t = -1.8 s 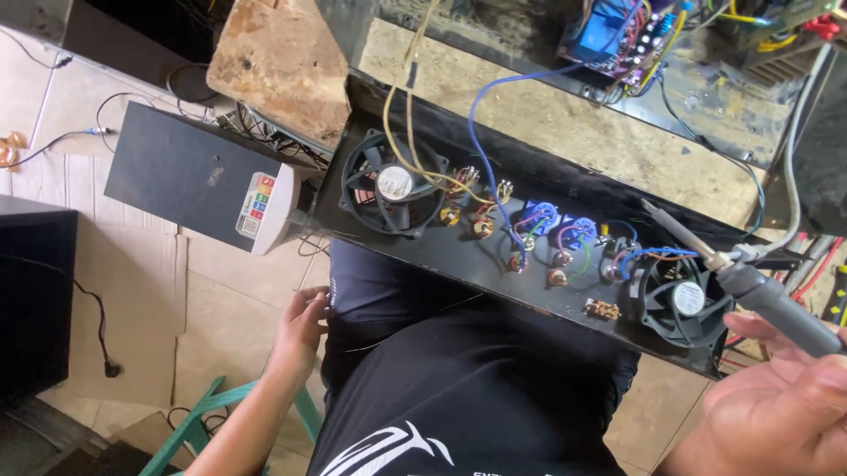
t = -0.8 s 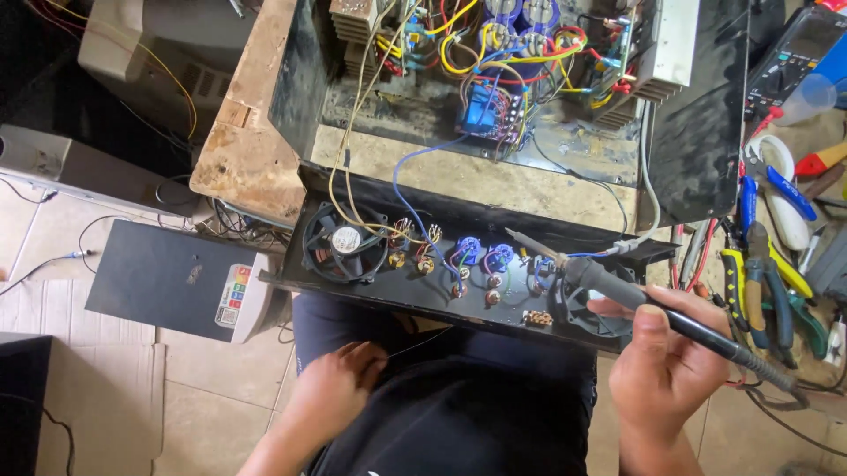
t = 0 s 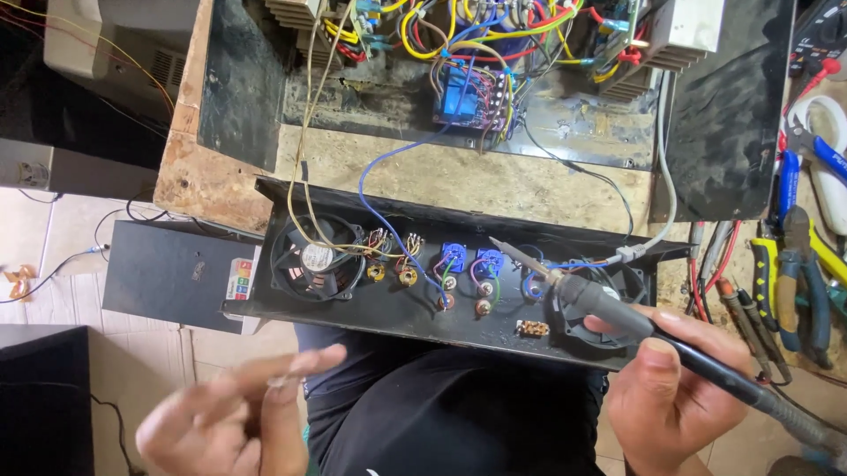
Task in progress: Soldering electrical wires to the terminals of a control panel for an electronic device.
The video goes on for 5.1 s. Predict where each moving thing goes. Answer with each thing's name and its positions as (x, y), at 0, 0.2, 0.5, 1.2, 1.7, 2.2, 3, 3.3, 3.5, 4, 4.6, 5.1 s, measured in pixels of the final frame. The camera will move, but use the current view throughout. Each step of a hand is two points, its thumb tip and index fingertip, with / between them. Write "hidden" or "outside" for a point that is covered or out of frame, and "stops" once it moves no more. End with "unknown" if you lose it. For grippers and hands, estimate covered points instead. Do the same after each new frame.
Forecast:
soldering iron: (648, 331) (657, 333) (631, 358) (640, 345) (580, 354) (579, 350) (622, 340) (613, 335) stops
thin solder wire: (288, 378) (405, 294) hidden hidden hidden hidden (420, 297) stops
left hand: (285, 381)/(241, 355) (380, 306)/(403, 279) (423, 303)/(418, 302) (444, 262)/(449, 255) (418, 293)/(416, 297) (420, 304)/(423, 303) (431, 299)/(427, 299) (434, 300)/(431, 301) (434, 300)/(434, 301) (435, 303)/(442, 294) (433, 304)/(447, 283) (435, 303)/(455, 264)
right hand: (659, 345)/(669, 321) (678, 354)/(686, 331) (649, 362)/(661, 349) (658, 346)/(672, 338) (581, 345)/(583, 346) (579, 342)/(587, 346) (633, 334)/(637, 339) (617, 330)/(623, 331) (614, 330)/(622, 331) (613, 330)/(618, 327) stops

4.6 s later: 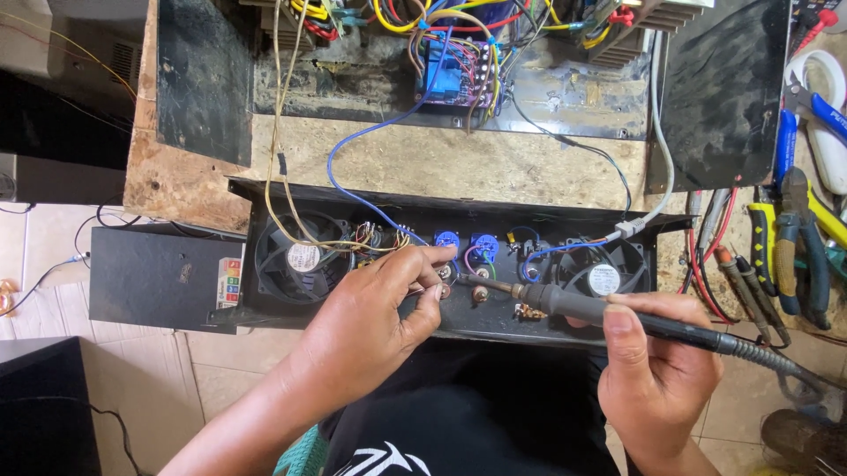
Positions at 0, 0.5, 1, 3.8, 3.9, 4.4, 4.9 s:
soldering iron: (613, 313) (615, 314) (618, 314) hidden outside (634, 349) (610, 324)
thin solder wire: (417, 292) (418, 292) (417, 291) hidden hidden (398, 315) (400, 309)
left hand: (433, 297)/(446, 273) (435, 295)/(453, 252) (435, 293)/(450, 261) (443, 260)/(449, 253) (454, 253)/(459, 244) (450, 217)/(435, 241) (457, 226)/(445, 239)
right hand: (618, 311)/(619, 302) (619, 310)/(621, 302) (625, 308)/(626, 302) outside outside (639, 344)/(655, 335) (602, 313)/(615, 307)

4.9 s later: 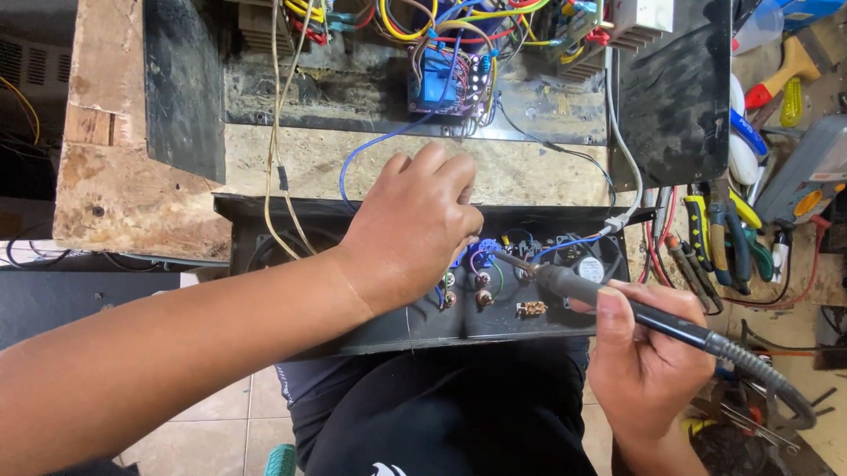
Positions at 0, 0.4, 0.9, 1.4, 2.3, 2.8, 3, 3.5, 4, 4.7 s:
soldering iron: (618, 304) (611, 303) (610, 304) (610, 301) (615, 303) (685, 333) (689, 338) (682, 346) (601, 341) (566, 334)
thin solder wire: (408, 317) (411, 315) (411, 315) (414, 314) (411, 314) (361, 347) (357, 340) (388, 309) stops
left hand: (458, 228)/(448, 241) (456, 225)/(446, 239) (461, 228)/(447, 237) (454, 222)/(447, 241) (458, 221)/(448, 227) (424, 289)/(431, 289) (411, 275)/(418, 292) (482, 240)/(460, 244) (480, 226)/(463, 238) (481, 240)/(463, 239)
right hand: (613, 295)/(618, 288) (605, 296)/(613, 289) (607, 296)/(616, 291) (605, 291)/(610, 287) (616, 297)/(621, 290) (717, 336)/(715, 330) (713, 337)/(715, 329) (703, 348)/(707, 337) (603, 353)/(624, 334) (558, 345)/(565, 326)

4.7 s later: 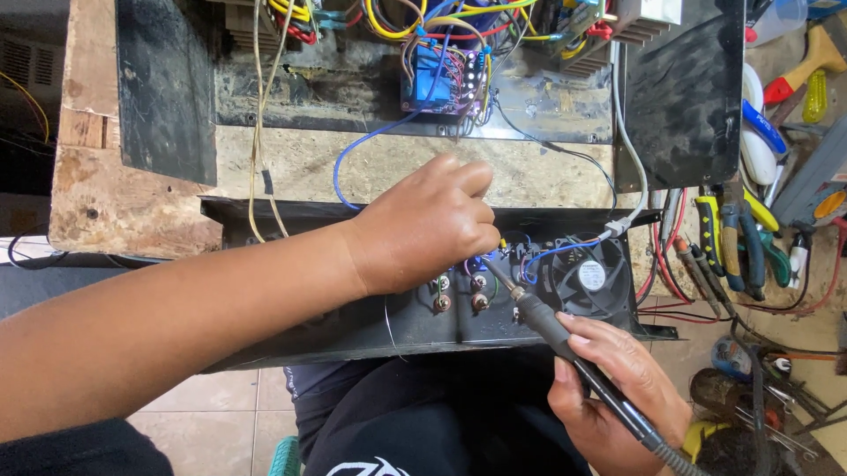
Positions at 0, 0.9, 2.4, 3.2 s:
soldering iron: (569, 348) (622, 343) (603, 331) (600, 329)
right hand: (560, 359)/(568, 339) (613, 347)/(627, 329) (587, 329)/(608, 315) (586, 330)/(607, 314)

